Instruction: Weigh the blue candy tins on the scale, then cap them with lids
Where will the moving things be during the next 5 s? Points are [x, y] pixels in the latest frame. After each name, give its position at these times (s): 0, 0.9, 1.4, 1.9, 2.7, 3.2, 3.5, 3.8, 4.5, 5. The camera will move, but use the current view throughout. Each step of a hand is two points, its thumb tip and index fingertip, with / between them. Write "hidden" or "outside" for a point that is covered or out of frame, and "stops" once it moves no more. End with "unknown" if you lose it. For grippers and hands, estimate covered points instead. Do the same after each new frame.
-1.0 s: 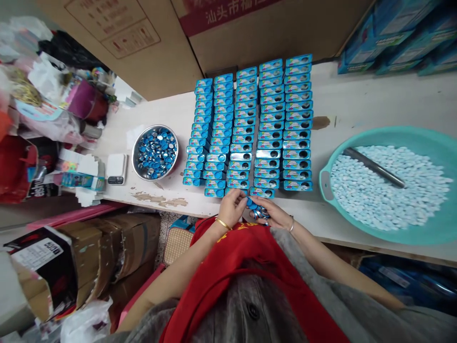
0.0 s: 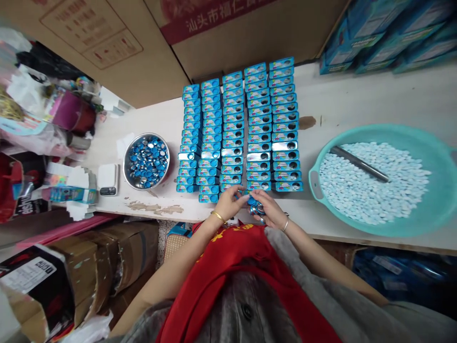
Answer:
handful of blue metal lids: [256, 207] [258, 202] [250, 197] [254, 192] [249, 183] [254, 182] [254, 184] [251, 182] [250, 178] [246, 173]
left hand: [247, 198]/[244, 197] [242, 188]/[238, 185] [248, 191]/[247, 188] [236, 179]/[232, 178] [240, 176]/[242, 174] [232, 167]/[231, 167] [233, 169]/[227, 168] [242, 172]/[242, 167] [236, 158]/[230, 160] [241, 158]/[242, 159]
right hand: [251, 194]/[253, 197] [255, 187]/[253, 187] [247, 181]/[249, 185] [251, 177]/[248, 180] [245, 172]/[243, 173] [252, 167]/[247, 170] [251, 167]/[245, 173] [248, 165]/[245, 174] [254, 157]/[248, 173] [248, 152]/[243, 166]

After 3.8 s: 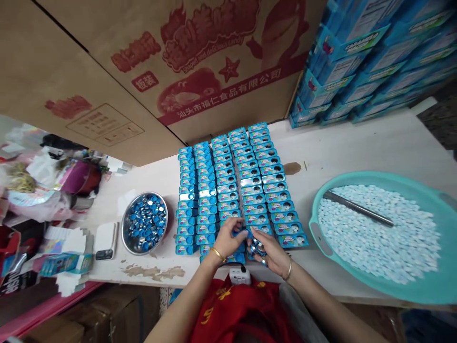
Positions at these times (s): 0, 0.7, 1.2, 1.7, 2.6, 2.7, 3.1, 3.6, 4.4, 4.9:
handful of blue metal lids: [256, 247] [255, 243] [249, 236] [253, 232] [250, 220] [251, 219] [246, 209] [247, 203] [246, 196] [242, 194]
left hand: [245, 231]/[244, 224] [237, 212]/[231, 214] [242, 215]/[243, 215] [234, 203]/[230, 203] [235, 195]/[227, 196] [237, 196]/[231, 197] [241, 198]/[241, 200] [233, 186]/[227, 187] [231, 178]/[227, 178] [242, 187]/[242, 183]
right hand: [249, 228]/[248, 235] [254, 218]/[251, 235] [247, 213]/[245, 226] [251, 212]/[246, 210] [249, 206]/[245, 212] [251, 203]/[247, 211] [246, 193]/[246, 200] [251, 188]/[245, 197] [251, 177]/[244, 189] [245, 174]/[238, 188]

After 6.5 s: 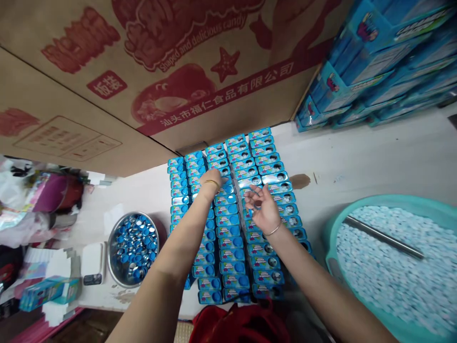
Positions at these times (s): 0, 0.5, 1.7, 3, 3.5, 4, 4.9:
handful of blue metal lids: hidden hidden hidden hidden hidden [155, 269] [252, 218]
left hand: [228, 181]/[221, 179] [253, 200]/[249, 201] [231, 186]/[236, 180] unknown
right hand: [266, 182]/[252, 187] [262, 174]/[253, 176] [249, 166]/[229, 163] unknown

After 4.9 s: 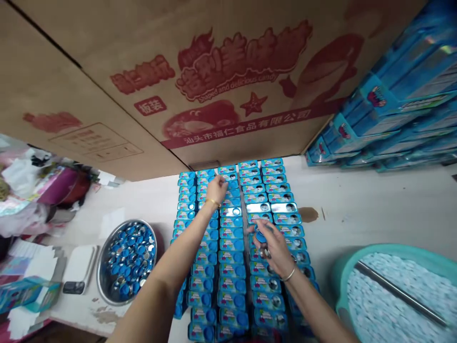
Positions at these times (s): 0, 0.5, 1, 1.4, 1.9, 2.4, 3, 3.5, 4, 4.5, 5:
handful of blue metal lids: [263, 245] [259, 215] [252, 208] [254, 201] [255, 201] [259, 203] [269, 189] [269, 192] [276, 195] [274, 195] [274, 204]
round blue lid: hidden hidden [243, 200] [231, 166] [224, 165] hidden hidden hidden hidden hidden hidden
round blue lid: hidden hidden hidden hidden hidden [255, 184] [247, 159] [255, 159] stops
left hand: [227, 185]/[227, 185] [234, 177]/[227, 174] [246, 199]/[250, 200] [230, 170]/[233, 169] [232, 169]/[225, 168] [260, 188]/[261, 188] [253, 163]/[246, 161] [274, 182]/[263, 186] [251, 166]/[252, 166] [255, 168]/[248, 165] [257, 175]/[255, 176]
right hand: [258, 222]/[255, 224] [258, 197]/[251, 202] [256, 188]/[249, 201] [263, 180]/[248, 192] [263, 180]/[247, 195] [264, 179]/[250, 192] [260, 181]/[260, 187] [258, 189]/[260, 176] [277, 179]/[267, 179] [278, 180]/[268, 186] [279, 185]/[275, 195]

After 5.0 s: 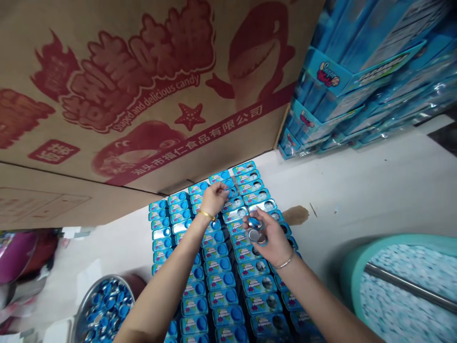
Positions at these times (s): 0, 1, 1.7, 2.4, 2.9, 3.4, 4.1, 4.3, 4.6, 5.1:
handful of blue metal lids: [255, 230] [258, 229] [261, 235] [262, 248] [270, 259] [274, 275] [278, 266] [277, 271] [274, 277] [300, 301]
left hand: [231, 193]/[230, 195] [253, 222]/[253, 220] [239, 202]/[232, 201] [254, 229]/[250, 228] [244, 211]/[234, 209] [259, 279]/[273, 269] [252, 221]/[241, 221] [258, 229]/[250, 227] [261, 258]/[262, 258] [257, 233]/[245, 232]
right hand: [255, 205]/[254, 216] [254, 211]/[252, 222] [262, 216]/[253, 218] [262, 224]/[253, 226] [265, 234]/[263, 239] [264, 245]/[267, 250] [287, 245]/[267, 249] [288, 248]/[266, 246] [285, 259]/[265, 256] [309, 253]/[286, 258]

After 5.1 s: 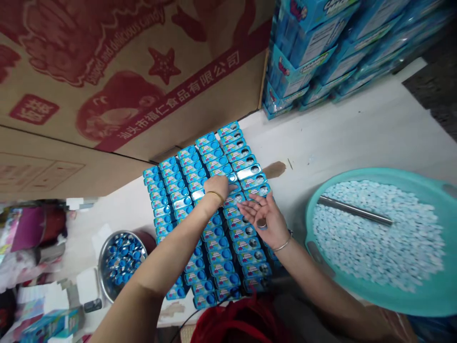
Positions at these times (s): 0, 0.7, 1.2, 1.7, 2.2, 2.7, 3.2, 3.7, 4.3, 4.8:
handful of blue metal lids: hidden hidden hidden hidden [144, 268] [132, 302] outside [307, 288] [288, 235] [283, 243]
round blue lid: hidden hidden hidden hidden hidden hidden outside [255, 251] [239, 210] hidden
left hand: [236, 185]/[226, 187] [241, 203]/[238, 203] [243, 202]/[232, 199] [126, 331]/[130, 319] [145, 335]/[154, 325] outside/[122, 329] outside/[250, 342] [259, 256]/[262, 252] [246, 206]/[239, 209] [274, 239]/[267, 235]
right hand: [271, 190]/[254, 196] [276, 209]/[257, 207] [262, 216]/[253, 215] [131, 308]/[120, 291] [147, 275]/[144, 272] [115, 306]/[125, 294] outside [294, 297]/[287, 286] [280, 242]/[274, 234] [276, 249]/[268, 238]

